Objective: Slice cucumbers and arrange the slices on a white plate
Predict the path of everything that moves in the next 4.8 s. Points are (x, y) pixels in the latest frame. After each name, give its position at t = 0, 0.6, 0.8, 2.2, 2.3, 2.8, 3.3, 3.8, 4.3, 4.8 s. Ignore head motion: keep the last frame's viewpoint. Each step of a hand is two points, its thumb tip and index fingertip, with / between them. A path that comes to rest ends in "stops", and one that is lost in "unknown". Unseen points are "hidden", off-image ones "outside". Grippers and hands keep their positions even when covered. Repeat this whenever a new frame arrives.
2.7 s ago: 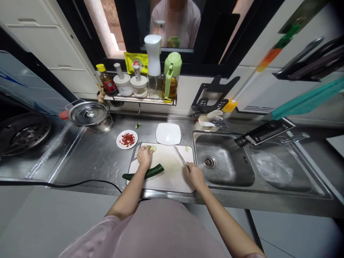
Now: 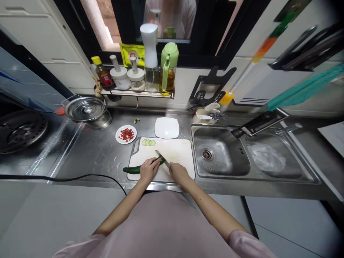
kitchen knife with black handle: (166, 162) (166, 162) (165, 162) (164, 162) (164, 162) (164, 162) (164, 162) (163, 160) (165, 160) (179, 160)
right hand: (171, 167)/(170, 169) (172, 169)/(170, 170) (171, 168)/(170, 169) (171, 168)/(169, 168) (171, 168)/(169, 169) (171, 168)/(169, 169) (170, 167)/(168, 168) (169, 166)/(167, 167) (169, 165)/(170, 166) (181, 161)/(176, 155)

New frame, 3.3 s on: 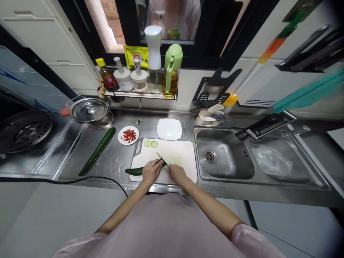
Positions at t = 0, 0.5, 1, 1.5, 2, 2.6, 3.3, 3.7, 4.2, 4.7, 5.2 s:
kitchen knife with black handle: (166, 163) (165, 162) (167, 162) (181, 162) (183, 164) (182, 163) (181, 159) (183, 163) (172, 161) (168, 164) (168, 165)
cucumber slice: hidden hidden (166, 161) (170, 156) (172, 155) (157, 145) stops
left hand: (160, 165)/(163, 161) (160, 165)/(163, 161) (160, 164)/(160, 157) (166, 154)/(166, 149) (169, 152)/(169, 152) (153, 144)/(154, 143) (153, 144)/(154, 145) (159, 155)/(159, 154) (161, 163)/(163, 161) stops
right hand: (172, 169)/(169, 169) (171, 168)/(169, 168) (171, 167)/(171, 168) (183, 163)/(178, 157) (186, 165)/(181, 159) (188, 166)/(185, 161) (186, 163)/(184, 161) (183, 164)/(182, 167) (176, 167)/(177, 166) (174, 171)/(174, 170) (174, 172)/(173, 171)

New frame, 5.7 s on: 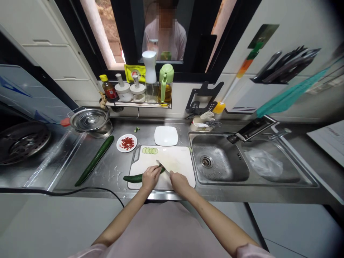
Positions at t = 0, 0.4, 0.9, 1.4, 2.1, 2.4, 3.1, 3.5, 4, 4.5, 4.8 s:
kitchen knife with black handle: (166, 170) (165, 170) (165, 170) (165, 170) (165, 169) (164, 169) (164, 168) (169, 166) (179, 165) (182, 167) (181, 167)
right hand: (174, 179)/(171, 177) (174, 178)/(170, 176) (174, 178)/(169, 175) (173, 178)/(168, 175) (172, 176)/(168, 175) (171, 176)/(167, 174) (170, 174)/(167, 173) (174, 170)/(174, 171) (183, 166)/(180, 161) (184, 168)/(180, 164) (185, 168)/(181, 164)

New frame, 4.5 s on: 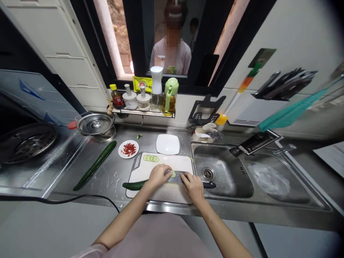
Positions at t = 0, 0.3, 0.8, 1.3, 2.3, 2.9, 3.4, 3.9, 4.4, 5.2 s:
kitchen knife with black handle: (182, 178) (182, 177) (182, 177) (181, 176) (182, 177) (183, 172) (180, 174) (169, 177) (165, 178) (165, 179)
cucumber slice: (173, 174) (172, 172) (160, 160) stops
left hand: (171, 173)/(171, 170) (170, 169)/(171, 169) (158, 158)/(158, 159) (156, 157)/(156, 159) (158, 161)/(157, 161) (158, 166)/(158, 166) (158, 178)/(160, 175) stops
right hand: (184, 179)/(180, 174) (185, 179)/(182, 174) (188, 180)/(185, 176) (187, 180)/(184, 175) (188, 181)/(185, 177) (187, 178)/(186, 175) (180, 174)/(178, 177) (173, 183)/(173, 183) (172, 186)/(171, 186) (172, 188)/(170, 186)

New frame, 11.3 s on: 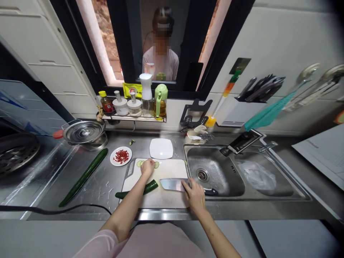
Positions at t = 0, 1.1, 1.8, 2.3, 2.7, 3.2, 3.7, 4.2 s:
kitchen knife with black handle: (181, 186) (172, 177) (160, 185) (159, 184) (160, 186) (159, 185) stops
left hand: (154, 163)/(154, 164) (155, 186)/(155, 180) stops
right hand: (189, 188)/(182, 181) (176, 183)/(174, 185) (164, 191)/(164, 189) stops

